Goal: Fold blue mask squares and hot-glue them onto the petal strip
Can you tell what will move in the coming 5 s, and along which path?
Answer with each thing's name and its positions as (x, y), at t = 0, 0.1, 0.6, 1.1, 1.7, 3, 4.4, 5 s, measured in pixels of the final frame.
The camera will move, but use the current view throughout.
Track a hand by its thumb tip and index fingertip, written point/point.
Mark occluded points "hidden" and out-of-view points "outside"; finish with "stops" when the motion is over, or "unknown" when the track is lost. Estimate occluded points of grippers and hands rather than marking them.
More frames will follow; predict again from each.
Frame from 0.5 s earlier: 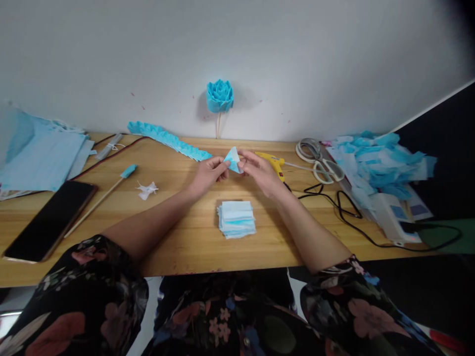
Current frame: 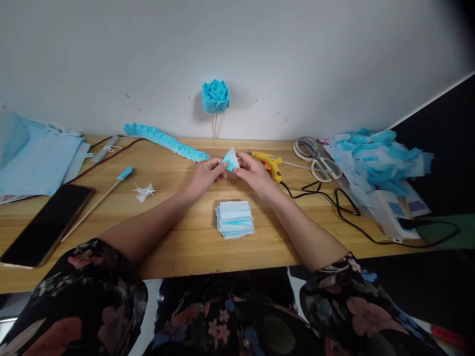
folded blue mask square: (232, 160) (231, 160) (232, 161) (236, 167) (237, 169) (237, 168) (236, 169) (235, 164)
right hand: (232, 170)/(228, 155) (233, 170)/(228, 154) (242, 159)/(238, 143) (234, 164)/(230, 149) (239, 161)/(232, 151) (237, 169)/(228, 154) (242, 154)/(239, 147) (233, 164)/(230, 153)

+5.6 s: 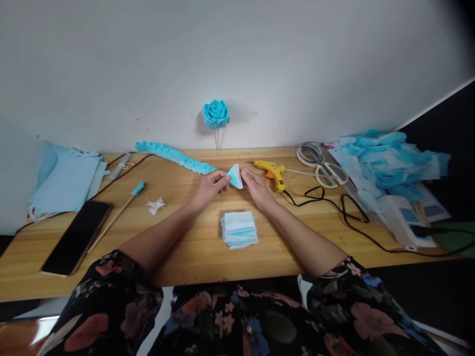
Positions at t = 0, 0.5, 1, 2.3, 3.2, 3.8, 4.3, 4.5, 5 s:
folded blue mask square: (235, 177) (237, 177) (236, 173) (236, 170) (242, 175) (240, 172) (238, 169) (237, 169) (232, 165)
right hand: (241, 170)/(232, 173) (244, 168)/(237, 183) (246, 168)/(234, 175) (242, 168)/(236, 168) (237, 173)/(238, 160) (248, 163)/(241, 159) (237, 174)/(237, 164) (236, 174)/(235, 164) (241, 168)/(244, 152)

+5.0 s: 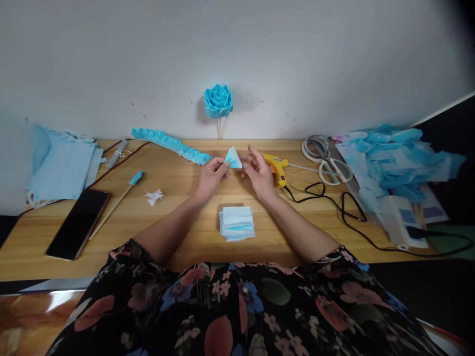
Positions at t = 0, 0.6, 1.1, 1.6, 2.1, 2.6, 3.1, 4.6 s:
right hand: (243, 162)/(246, 144) (234, 168)/(233, 156) (242, 161)/(236, 157) (251, 155)/(236, 156) (242, 161)/(234, 161) (234, 167)/(233, 158) (236, 167)/(236, 154) (246, 158)/(241, 150)

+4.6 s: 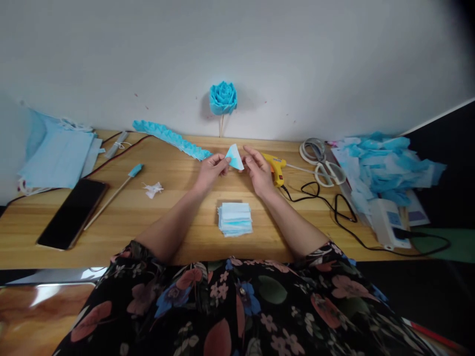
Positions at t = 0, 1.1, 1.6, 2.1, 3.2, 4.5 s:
yellow hot glue gun: (276, 166) (276, 166) (271, 160) (325, 151) (284, 154) (271, 160)
right hand: (247, 156)/(242, 148) (285, 157)/(287, 167) (276, 172)/(279, 167) (297, 157)/(295, 146) (283, 162)/(275, 162) (272, 164)/(264, 174)

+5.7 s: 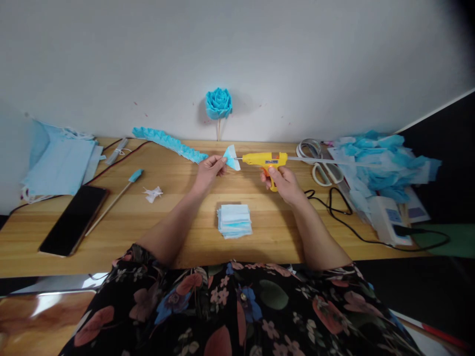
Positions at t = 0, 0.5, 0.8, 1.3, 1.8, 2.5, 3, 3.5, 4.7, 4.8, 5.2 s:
yellow hot glue gun: (268, 162) (269, 162) (265, 165) (281, 157) (280, 159) (270, 167) (270, 167) (269, 167) (285, 161) stops
right hand: (268, 167)/(263, 178) (268, 170)/(265, 181) (263, 174)/(263, 183) (285, 159)/(269, 167) (275, 157)/(275, 170) (278, 176)/(279, 180) (324, 217)/(322, 205) (284, 190)/(282, 173) (319, 171)/(323, 161) (317, 170)/(321, 160) (320, 160)/(321, 153)

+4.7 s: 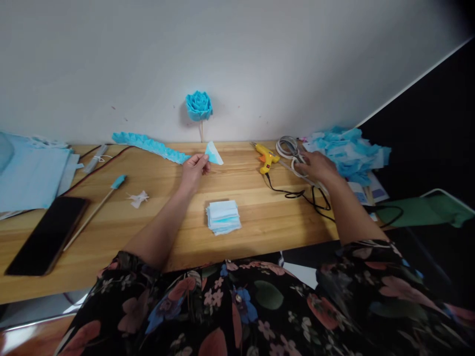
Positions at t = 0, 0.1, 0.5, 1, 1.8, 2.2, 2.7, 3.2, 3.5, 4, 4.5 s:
folded blue mask square: (214, 154) (214, 154) (215, 155) (216, 158) (215, 157) (220, 162) (225, 169) (224, 169) stops
left hand: (209, 153)/(207, 162) (209, 154)/(207, 162) (210, 154)/(208, 163) (213, 157)/(210, 166) (212, 156)/(209, 165) (217, 160)/(214, 169) (223, 166)/(218, 173) stops
right hand: (298, 164)/(300, 155) (296, 164)/(298, 154) (296, 154)/(297, 148) (229, 154)/(225, 148) (225, 165)/(217, 163) (232, 154)/(226, 146) (226, 158)/(227, 163) (225, 160)/(225, 162) (224, 163)/(223, 164) (223, 164)/(220, 166) (222, 164)/(220, 157)

